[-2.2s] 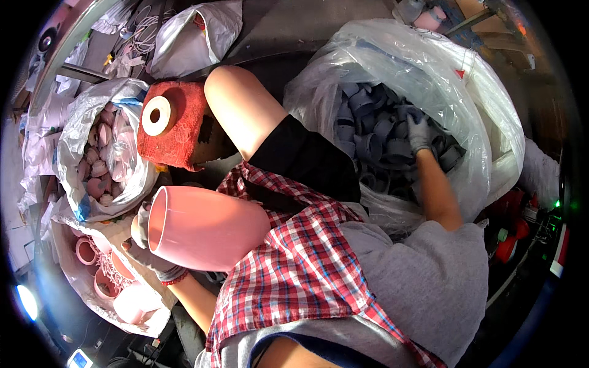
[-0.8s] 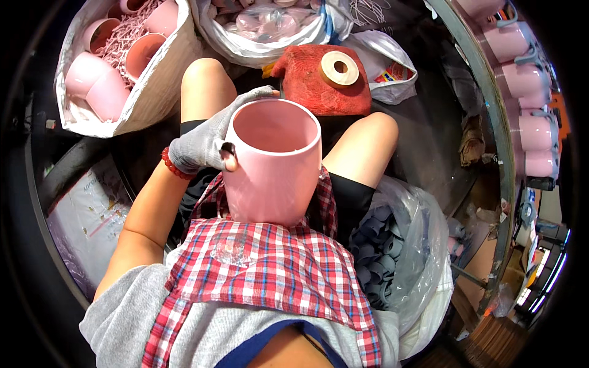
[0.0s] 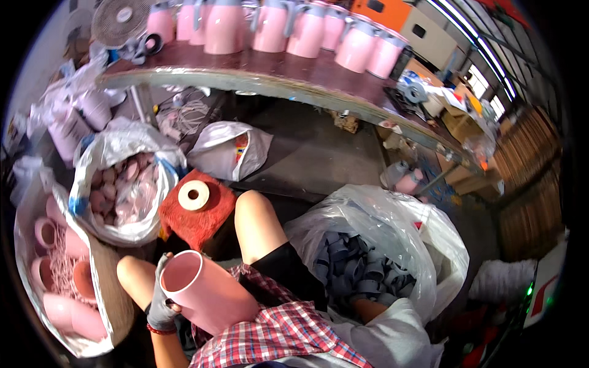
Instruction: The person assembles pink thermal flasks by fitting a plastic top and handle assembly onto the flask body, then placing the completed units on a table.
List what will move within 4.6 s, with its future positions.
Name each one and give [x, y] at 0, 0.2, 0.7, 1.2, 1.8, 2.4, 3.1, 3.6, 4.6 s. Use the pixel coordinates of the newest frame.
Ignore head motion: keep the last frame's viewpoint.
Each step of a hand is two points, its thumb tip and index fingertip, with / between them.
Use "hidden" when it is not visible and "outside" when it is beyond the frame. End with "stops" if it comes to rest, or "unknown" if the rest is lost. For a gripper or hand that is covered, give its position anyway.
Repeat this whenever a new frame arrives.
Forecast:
pink flask body: [210, 293] [214, 288] [219, 291] [228, 312] [239, 312] [228, 308] [165, 257] [182, 218] [160, 249]
gray flask top with handle: hidden hidden [272, 192] [196, 272] [213, 265] [196, 263] [115, 229] [162, 174] [108, 214]
cream ring-shaped block: [193, 195] [193, 195] [193, 195] [193, 195] [193, 195] [193, 195] [187, 194] [138, 81] [187, 204]
left hand: [182, 311]/[168, 252] [183, 302]/[176, 245] [192, 323]/[177, 255] [191, 337]/[180, 266] [196, 328]/[198, 266] [204, 288]/[173, 235] [128, 254]/[99, 212] [172, 202]/[135, 164] [124, 260]/[114, 230]
right hand: [335, 297]/[338, 287] [332, 291]/[339, 280] [307, 204]/[303, 189] [214, 255]/[204, 229] [234, 247]/[220, 226] [222, 240]/[211, 232] [188, 199]/[180, 177] [133, 137]/[127, 96] [178, 195]/[178, 171]

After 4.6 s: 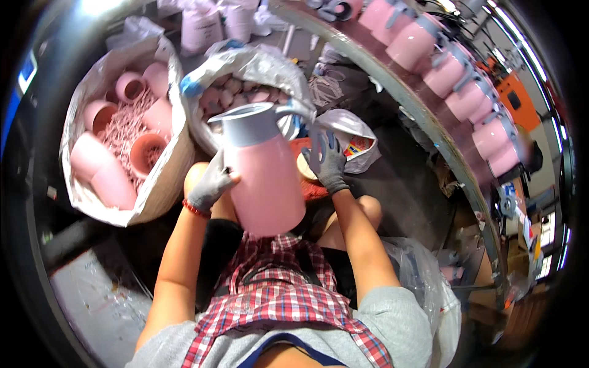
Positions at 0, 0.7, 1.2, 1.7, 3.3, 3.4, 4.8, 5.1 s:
pink flask body: [265, 184] [425, 79] [428, 71] [430, 75] stops
gray flask top with handle: [250, 124] [471, 68] [450, 49] stops
clear plastic bag of gray tops: [410, 271] [410, 271] [410, 271] [410, 271] [410, 271] [410, 271] [451, 271] [435, 290]
left hand: [243, 174]/[238, 139] [266, 160]/[271, 156] [266, 168]/[269, 163] [272, 168]/[275, 165] [265, 167]/[271, 171] [265, 167]/[271, 172] [264, 170]/[266, 174] [267, 173]/[269, 174]
right hand: [308, 153]/[321, 135] [471, 100]/[464, 98] [447, 69]/[457, 70] [392, 217]/[391, 210] [344, 265]/[357, 269] [344, 265]/[356, 269] [345, 279]/[354, 269] [416, 285]/[421, 283]

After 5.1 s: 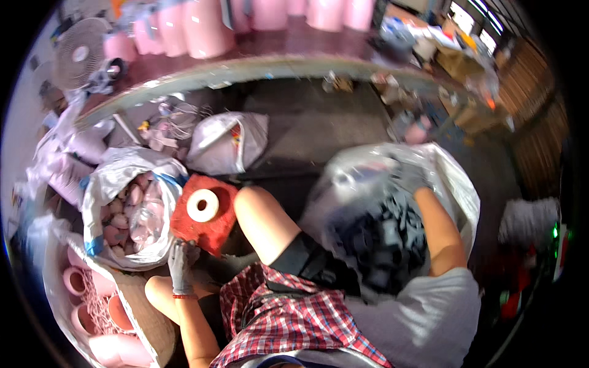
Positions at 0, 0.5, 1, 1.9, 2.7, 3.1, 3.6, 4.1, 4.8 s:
clear plastic bag of gray tops: [382, 221] [382, 227] [401, 234] [399, 231] [404, 222] [405, 226] [393, 227] [383, 228] [390, 237]
left hand: [185, 246]/[188, 244] [184, 222]/[186, 212] [301, 216]/[308, 211] [368, 227]/[368, 205] [372, 204]/[382, 184] [353, 196]/[360, 173] [368, 168]/[374, 151] [335, 191]/[342, 179] [350, 190]/[353, 173]
right hand: [392, 182]/[397, 174] [386, 198]/[396, 169] [435, 208]/[450, 184] [419, 238]/[414, 236] [441, 185]/[444, 179] [448, 221]/[462, 202] [447, 172]/[451, 169] [436, 186]/[441, 182] [445, 240]/[458, 219]

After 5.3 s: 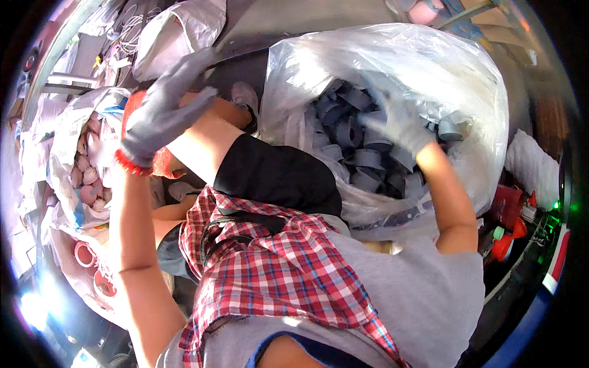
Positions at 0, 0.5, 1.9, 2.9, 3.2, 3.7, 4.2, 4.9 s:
clear plastic bag of gray tops: [385, 129] [391, 122] [389, 124] hidden hidden [361, 156] stops
pink flask body: hidden hidden hidden [278, 307] [247, 327] [155, 305] [193, 295] [184, 279]
left hand: [208, 94]/[210, 57] [97, 211]/[85, 190] [122, 242]/[107, 224] [251, 312]/[239, 320] [245, 323]/[225, 337] [185, 333]/[128, 289] [179, 315]/[172, 305] [135, 275]/[136, 243]
right hand: [365, 117]/[369, 79] [409, 42]/[419, 31] [322, 188]/[310, 172] [138, 188]/[129, 182] [163, 221]/[145, 220] [157, 314]/[118, 306] [181, 278]/[169, 266] [118, 142]/[95, 123]

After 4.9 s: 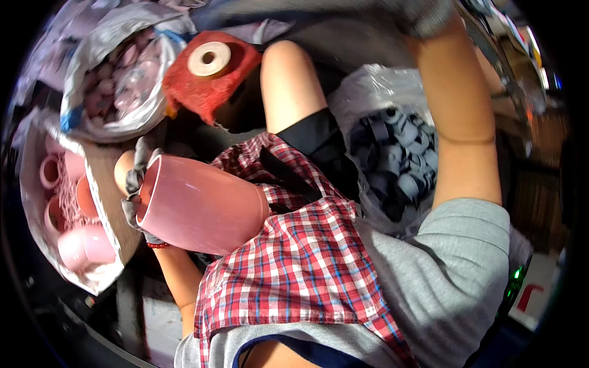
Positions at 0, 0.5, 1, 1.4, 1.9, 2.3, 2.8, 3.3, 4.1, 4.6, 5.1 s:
pink flask body: [202, 205] [216, 178] [209, 163] [227, 159] [213, 163] [239, 162] [238, 187] [245, 191] [257, 196] [246, 197] [155, 126]
gray flask top with handle: hidden hidden hidden hidden hidden [352, 52] [199, 128] [204, 139] [211, 152] [204, 148] [114, 108]
left hand: [127, 181]/[150, 145] [133, 144]/[160, 129] [133, 160]/[154, 137] [174, 153]/[189, 117] [179, 174]/[175, 119] [221, 192]/[192, 107] [219, 220]/[188, 122] unknown
right hand: [275, 12]/outside [413, 170]/[423, 161] [399, 201]/[410, 204] [399, 167]/[405, 164] [447, 167]/[452, 162] [383, 72]/[388, 54] [242, 154]/[176, 108] [246, 164]/[187, 119] [248, 175]/[190, 137] [221, 166]/[180, 125] [212, 82]/[199, 50]

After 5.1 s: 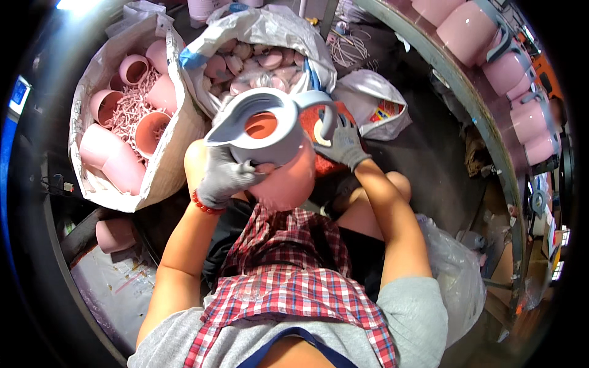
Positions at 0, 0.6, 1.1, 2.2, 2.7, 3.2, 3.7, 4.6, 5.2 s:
cream ring-shaped block: [324, 132] [302, 90] [335, 16] [330, 130] [330, 130] [330, 130] [330, 130] hidden hidden
pink flask body: [285, 177] [302, 155] [303, 140] [262, 73] [382, 73] [369, 73] [341, 87] [363, 134] [351, 125]
gray flask top with handle: [262, 127] [298, 118] [320, 97] [198, 59] [356, 32] [324, 43] [268, 77] [255, 109] [259, 118]
pink flask stopper: hidden hidden hidden hidden hidden [267, 61] [244, 78] [205, 108] [214, 121]
left hand: [275, 167]/[251, 111] [313, 145]/[297, 78] [313, 141]/[293, 71] [235, 80]/[227, 69] [283, 54]/[263, 47] [271, 51]/[268, 49] [233, 66]/[249, 59] [177, 105]/[211, 79] [193, 122]/[214, 79]
right hand: [313, 146]/[323, 113] [286, 108]/[292, 65] [331, 41]/outside [340, 92]/[332, 83] [411, 87]/[402, 81] [394, 85]/[393, 83] [377, 112]/[381, 100] [399, 185]/[398, 152] [395, 151]/[405, 125]

